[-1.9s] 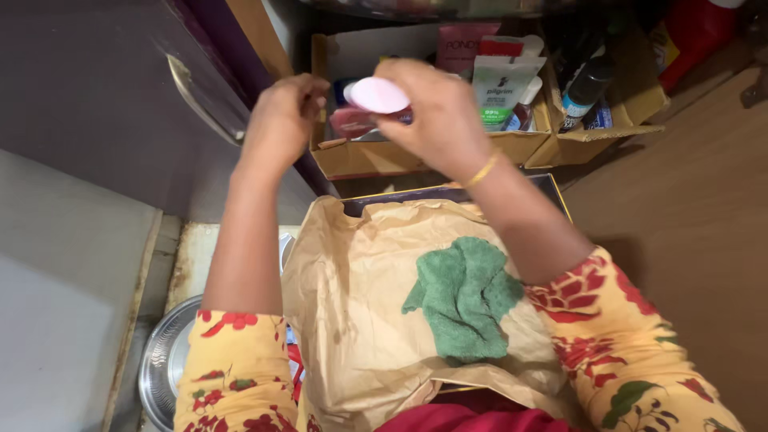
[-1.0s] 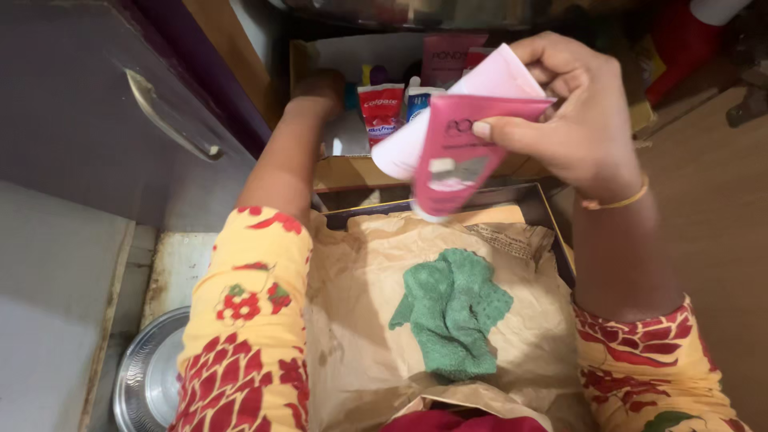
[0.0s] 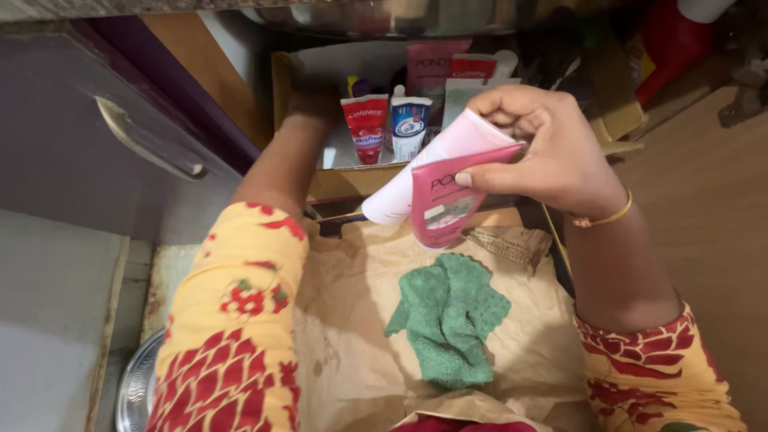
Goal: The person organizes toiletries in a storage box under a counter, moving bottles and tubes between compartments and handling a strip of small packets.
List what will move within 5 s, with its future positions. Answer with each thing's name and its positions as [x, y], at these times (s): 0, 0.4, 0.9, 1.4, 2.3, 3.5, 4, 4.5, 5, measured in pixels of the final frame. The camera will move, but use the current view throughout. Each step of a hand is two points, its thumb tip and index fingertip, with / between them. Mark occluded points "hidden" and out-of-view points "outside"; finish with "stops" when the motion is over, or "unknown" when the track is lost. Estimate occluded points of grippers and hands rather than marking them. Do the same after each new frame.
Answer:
dark pink Pond's face wash tube: [451, 196] [430, 195] [421, 191] [396, 246] [407, 257] [420, 251] [413, 247] [411, 246] [408, 243]
pale pink bottle: [432, 160] [414, 153] [406, 146] [365, 232] [372, 265] [389, 245] [383, 244] stops
blue shampoo bottle: [325, 105] [318, 104] [266, 110] [293, 187] [337, 209] [319, 153] [291, 121] [290, 122] [310, 122]
left hand: [334, 98]/[331, 95] [292, 86]/[288, 81] [209, 128]/[214, 131] [335, 213]/[325, 182] [371, 228]/[369, 198] [417, 278]/[405, 224] [411, 274]/[400, 220] stops
right hand: [467, 178]/[464, 127] [442, 177]/[438, 123] [431, 166]/[430, 117] [393, 220]/[378, 194] [343, 206]/[338, 167] [317, 130]/[308, 81] [285, 106]/[282, 71] [295, 98]/[286, 74] [302, 89]/[307, 78]

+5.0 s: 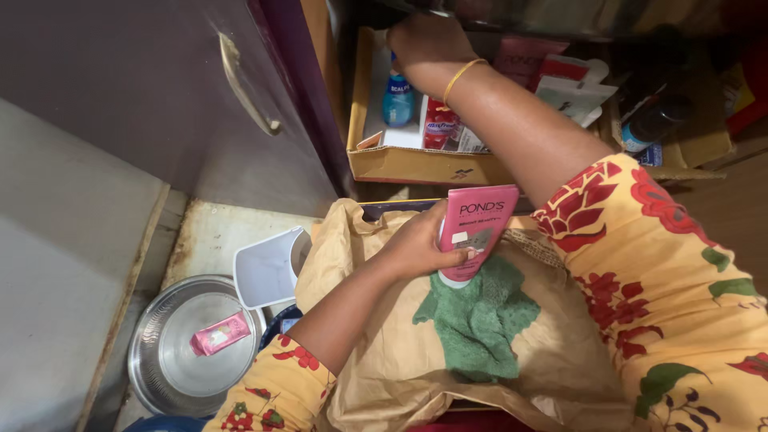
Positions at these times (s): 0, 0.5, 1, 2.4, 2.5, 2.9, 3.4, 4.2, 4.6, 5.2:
dark pink Pond's face wash tube: [474, 230] [473, 231] [473, 230] [473, 234] [491, 234] [495, 89] [406, 59] [392, 94] stops
pale pink bottle: [443, 226] [441, 227] hidden hidden [437, 214] [398, 199] [383, 200] stops
blue shampoo bottle: [398, 96] [395, 97] [392, 95] [393, 53] stops
left hand: [472, 257]/[466, 202] [470, 257]/[466, 203] [469, 258]/[465, 203] [466, 251]/[461, 198] [445, 235]/[462, 194] [390, 177]/[395, 177] [371, 177]/[376, 180] [374, 180]/[379, 179] stops
right hand: [396, 63]/[403, 53] [393, 68]/[398, 53] [391, 67]/[397, 53] [496, 205]/[494, 190] [507, 200]/[503, 184] [520, 61]/[519, 33] [422, 33]/[434, 20] [403, 68]/[405, 55] [398, 78]/[400, 67] [404, 77]/[405, 64]

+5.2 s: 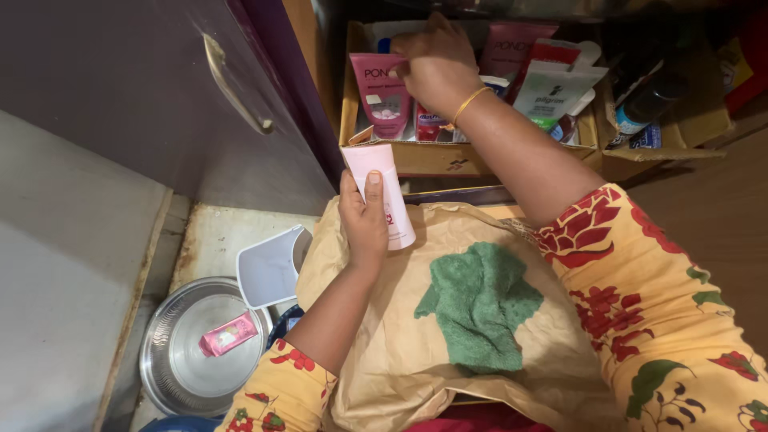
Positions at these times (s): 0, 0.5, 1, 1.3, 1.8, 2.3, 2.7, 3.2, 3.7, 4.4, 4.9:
dark pink Pond's face wash tube: [382, 92] [380, 97] [383, 95] [383, 94] [388, 78] stops
pale pink bottle: [384, 196] [383, 196] [384, 196] [385, 196] [389, 197] [413, 186] [409, 85] [389, 99] [369, 118] [367, 129] [368, 126]
left hand: [374, 174]/[376, 172] [373, 174]/[375, 169] [375, 173]/[377, 172] [376, 174]/[378, 172] [381, 175]/[385, 171] [406, 196]/[401, 168] [362, 176]/[363, 155] [375, 169]/[362, 150] [376, 169]/[358, 148] [378, 168]/[359, 148] [382, 170]/[363, 149]
right hand: [397, 70]/[397, 57] [395, 73]/[397, 65] [395, 74]/[395, 59] [390, 79]/[390, 54] [390, 118]/[388, 77] [419, 171]/[403, 133] [429, 64]/[417, 27] [401, 68]/[377, 48] [372, 94]/[348, 84] [366, 128]/[348, 116] [375, 129]/[347, 104]

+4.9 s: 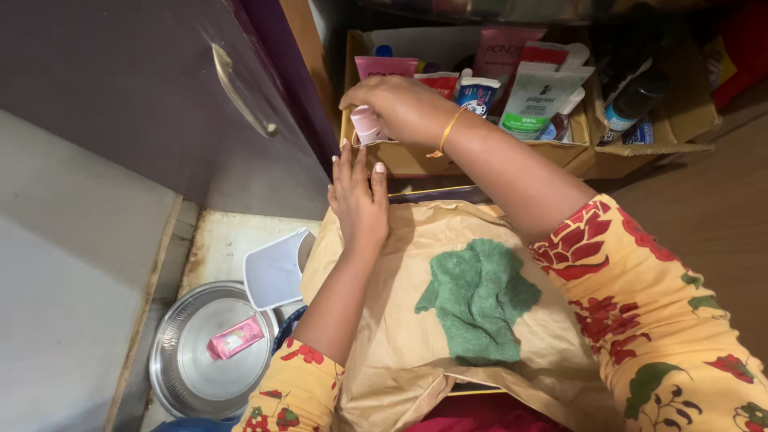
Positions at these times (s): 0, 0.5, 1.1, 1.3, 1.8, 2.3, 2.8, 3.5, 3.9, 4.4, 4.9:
left hand: [381, 167]/[361, 147] [391, 174]/[375, 152] [422, 182]/[413, 174] [425, 184]/[418, 179] [433, 185]/[426, 179] [445, 179]/[434, 174] [455, 116]/[459, 82] [440, 100]/[451, 53] [435, 86]/[441, 67] stops
right hand: [373, 127]/[345, 103] [397, 165]/[373, 150] [456, 188]/[452, 186] [460, 188]/[457, 187] [463, 186]/[456, 185] [474, 185]/[466, 184] [485, 167]/[485, 158] [500, 84]/[504, 58] [500, 87]/[498, 82] [508, 81]/[506, 77] [497, 90]/[505, 87]

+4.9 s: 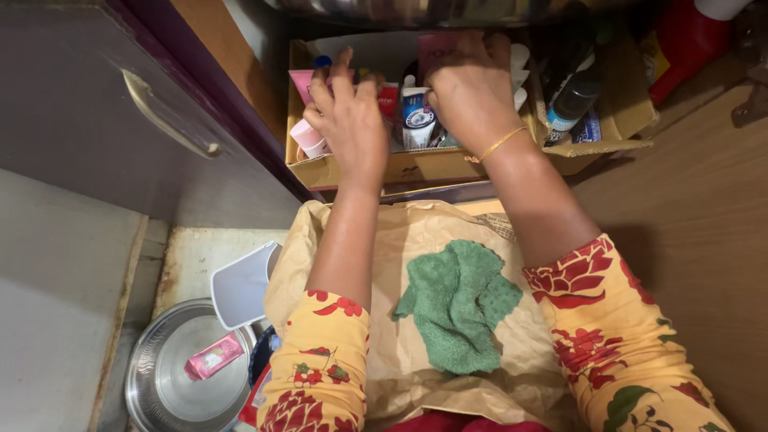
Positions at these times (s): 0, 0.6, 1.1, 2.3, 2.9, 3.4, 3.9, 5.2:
pale pink bottle: [307, 137] [307, 137] [307, 137] [323, 131] [327, 127] [356, 119] [396, 123] [345, 123]
left hand: [368, 97]/[375, 79] [369, 101]/[378, 80] [369, 102]/[377, 79] [307, 125]/[304, 110] [315, 120]/[311, 101] [340, 105]/[340, 78] [380, 116]/[391, 95] [331, 113]/[333, 94]
right hand: [431, 98]/[439, 93] [433, 96]/[437, 84] [428, 104]/[435, 92] [407, 121]/[407, 101] [403, 123]/[401, 104] [406, 117]/[407, 99] [406, 118]/[406, 71] [401, 116]/[401, 91]

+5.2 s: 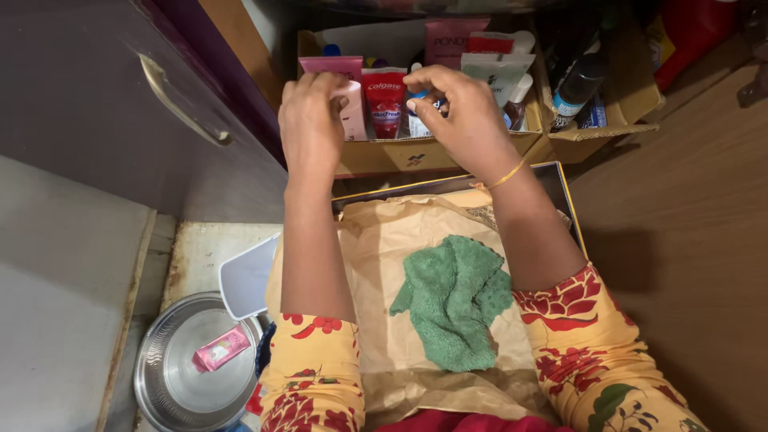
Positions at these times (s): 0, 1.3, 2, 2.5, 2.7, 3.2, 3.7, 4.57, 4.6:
pale pink bottle: [352, 110] [343, 119] [350, 121] [347, 119] [344, 120] stops
left hand: [337, 100]/[339, 80] [331, 121]/[340, 97] [330, 125]/[345, 95] [330, 125]/[346, 97] [331, 127]/[344, 99] [298, 109]/[303, 90] [317, 139]/[302, 135] [317, 68]/[309, 65] [331, 70]/[323, 65]
right hand: [409, 103]/[409, 78] [412, 102]/[414, 80] [416, 103]/[415, 82] [417, 103]/[417, 81] [418, 102]/[418, 80] [420, 100]/[420, 79] [419, 102]/[418, 81] [426, 92]/[423, 69] [427, 90]/[424, 68]

